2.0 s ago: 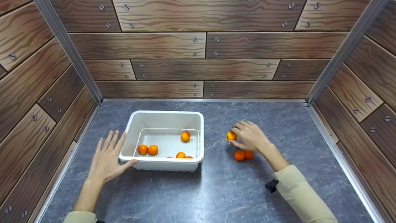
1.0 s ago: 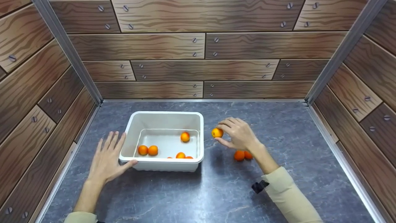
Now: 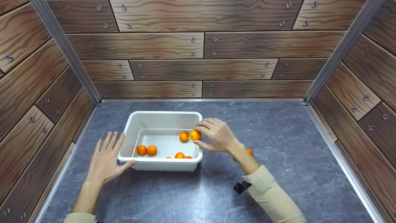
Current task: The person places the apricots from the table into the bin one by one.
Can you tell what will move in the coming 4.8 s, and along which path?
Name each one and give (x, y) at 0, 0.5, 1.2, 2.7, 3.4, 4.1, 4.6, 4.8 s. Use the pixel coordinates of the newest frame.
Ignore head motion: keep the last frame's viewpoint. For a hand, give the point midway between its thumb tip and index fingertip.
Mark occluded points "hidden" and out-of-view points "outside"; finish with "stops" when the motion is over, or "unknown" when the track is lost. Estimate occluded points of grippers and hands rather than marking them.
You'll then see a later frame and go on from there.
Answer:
yellow-orange apricot: (195, 135) (188, 141) (185, 150) (148, 143) stops
deep orange apricot: (238, 155) (238, 155) (238, 155) (238, 155) (238, 155) (239, 156) (234, 150) (229, 147)
right hand: (200, 137) (192, 143) (191, 144) (226, 147) (238, 155) (241, 158) (235, 153) (231, 150)

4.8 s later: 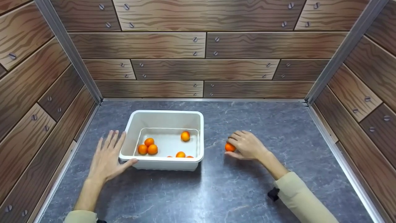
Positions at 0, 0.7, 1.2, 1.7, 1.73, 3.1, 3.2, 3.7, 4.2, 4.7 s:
deep orange apricot: (230, 147) (215, 138) (203, 138) (189, 141) (188, 141) (157, 136) stops
right hand: (232, 150) (216, 141) (204, 141) (191, 144) (190, 144) (207, 143) (210, 143) (227, 143) (237, 145) (244, 149)

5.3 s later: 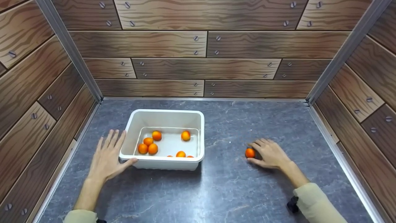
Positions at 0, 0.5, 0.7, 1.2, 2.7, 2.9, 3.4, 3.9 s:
deep orange apricot: (250, 153) (250, 153) (249, 153) (243, 152) (210, 137) (207, 136) (195, 136) (185, 140)
right hand: (252, 154) (253, 155) (253, 155) (247, 154) (213, 140) (209, 139) (198, 138) (188, 142)

